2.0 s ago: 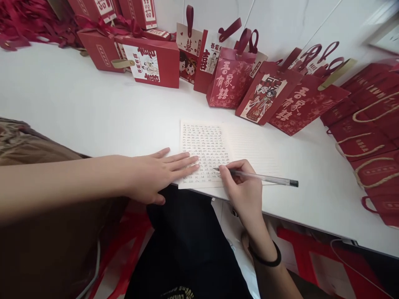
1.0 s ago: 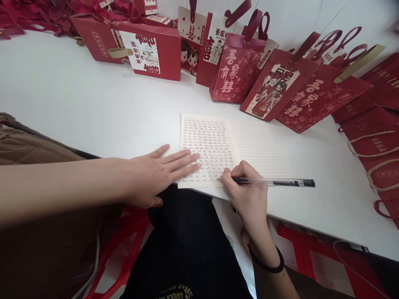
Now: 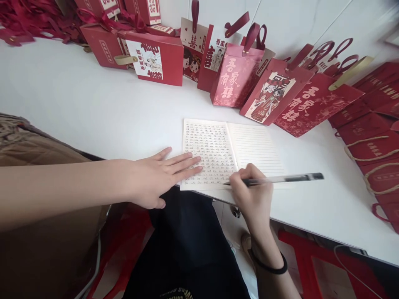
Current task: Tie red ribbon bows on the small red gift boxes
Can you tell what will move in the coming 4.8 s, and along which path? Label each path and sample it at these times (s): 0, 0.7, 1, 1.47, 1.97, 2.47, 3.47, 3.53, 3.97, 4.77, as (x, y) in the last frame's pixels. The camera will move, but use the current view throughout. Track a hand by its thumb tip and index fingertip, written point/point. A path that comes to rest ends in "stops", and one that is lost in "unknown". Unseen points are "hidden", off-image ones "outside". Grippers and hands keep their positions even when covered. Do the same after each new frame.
small red gift box with bow and cord: (128, 30) (128, 30) (128, 30) (128, 30) (128, 30) (145, 47) (200, 104) (198, 106) (194, 105) (195, 125)
left hand: (166, 199)/(202, 169) (157, 208)/(197, 167) (165, 209)/(197, 167) (182, 180)/(196, 165) (172, 158)/(175, 134) (177, 151)/(176, 134) (192, 112)/(183, 83) (191, 112)/(182, 85) (190, 138)/(178, 69) (180, 112)/(190, 97)
right hand: (235, 172)/(245, 186) (252, 155)/(242, 145) (252, 120)/(237, 115) (165, 82)/(163, 80) (117, 35)/(126, 33) unknown

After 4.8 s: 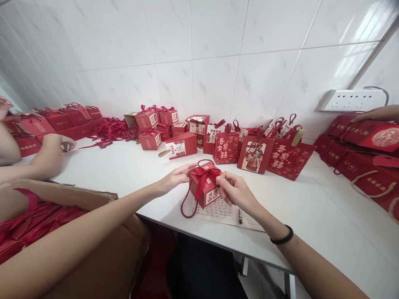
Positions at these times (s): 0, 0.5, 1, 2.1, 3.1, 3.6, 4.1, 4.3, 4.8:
small red gift box with bow and cord: (205, 184) (206, 189) (208, 193) (207, 190) (210, 190) (209, 191) (207, 194) (208, 196) (211, 195)
left hand: (195, 178)/(200, 165) (200, 172)/(204, 170) (199, 177)/(197, 176) (201, 173)/(197, 177) (205, 176)/(202, 169) (199, 176)/(198, 175) (203, 181)/(200, 182) (202, 178)/(198, 177) (204, 181)/(191, 191)
right hand: (216, 174)/(222, 185) (216, 177)/(226, 186) (212, 184)/(222, 191) (195, 217)/(191, 201) (206, 206)/(199, 207) (205, 208)/(200, 209) (218, 217)/(215, 217) (222, 174)/(228, 186) (219, 174)/(227, 186)

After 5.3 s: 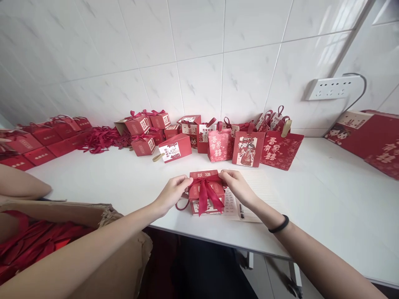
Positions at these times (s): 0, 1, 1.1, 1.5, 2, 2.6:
small red gift box with bow and cord: (206, 193) (207, 194) (207, 194) (207, 194) (209, 177) (212, 176)
left hand: (195, 178)/(187, 189) (196, 178)/(193, 183) (196, 179)/(189, 185) (189, 173)/(184, 186) (194, 183)/(197, 189) (199, 198)/(203, 203)
right hand: (218, 174)/(225, 183) (212, 202)/(209, 167) (212, 201)/(209, 167) (213, 201)/(210, 166) (208, 197)/(220, 163) (210, 199)/(229, 168)

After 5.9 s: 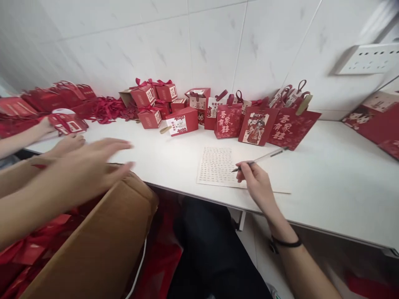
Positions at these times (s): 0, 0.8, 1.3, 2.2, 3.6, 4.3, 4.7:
black and clear pen: (260, 159) (263, 188) (264, 186) (264, 185) (234, 169) (238, 172) (233, 171)
red gift bag with white label and gold strap: (182, 122) (182, 122) (182, 122) (182, 122) (181, 121) (228, 123) (228, 123)
left hand: (154, 166)/(155, 151) (199, 191)/(207, 177) (198, 191)/(207, 177) (197, 191)/(208, 176) (169, 123)/(169, 124) (231, 111)/(235, 107) (225, 138)/(214, 125)
right hand: (242, 162)/(237, 167) (231, 178)/(238, 184) (236, 182)/(248, 191) (238, 183)/(249, 190) (233, 152)/(229, 154) (232, 156)/(228, 155) (228, 161)/(225, 157)

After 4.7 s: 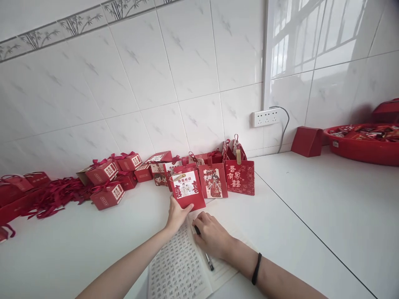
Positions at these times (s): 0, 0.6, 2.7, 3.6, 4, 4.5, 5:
black and clear pen: (204, 249) (205, 250) (188, 263) stops
small red gift box with bow: (107, 196) (107, 196) (173, 252) (175, 252) (174, 252) (176, 250) (174, 256)
red gift bag with white label and gold strap: (187, 188) (200, 183) stops
left hand: (191, 202)/(177, 189) (154, 191)/(147, 184) unknown
right hand: (197, 234)/(193, 229) (200, 234)/(195, 232) outside outside outside outside outside

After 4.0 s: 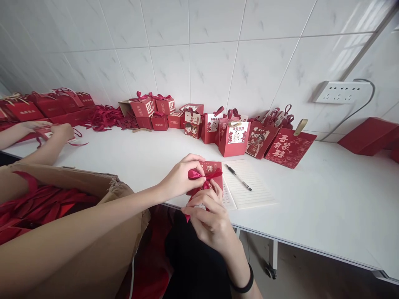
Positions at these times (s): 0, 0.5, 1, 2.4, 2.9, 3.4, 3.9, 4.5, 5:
small red gift box with bow: (206, 178) (207, 178) (207, 179) (205, 179) (208, 181) (210, 181) (211, 183) (212, 184) (213, 186)
left hand: (203, 178)/(202, 178) (204, 178)/(204, 177) (204, 178)/(202, 177) (190, 173)/(189, 176) (194, 178)/(191, 179) (195, 178)/(195, 178) (202, 182)/(192, 182) (203, 182)/(196, 188) (202, 187)/(195, 192)
right hand: (193, 207)/(180, 215) (200, 214)/(194, 208) (210, 200)/(221, 219) (221, 171)/(219, 185) (222, 175)/(222, 177) (211, 191)/(203, 189) (207, 202)/(201, 198) (224, 201)/(224, 187) (218, 202)/(233, 164)

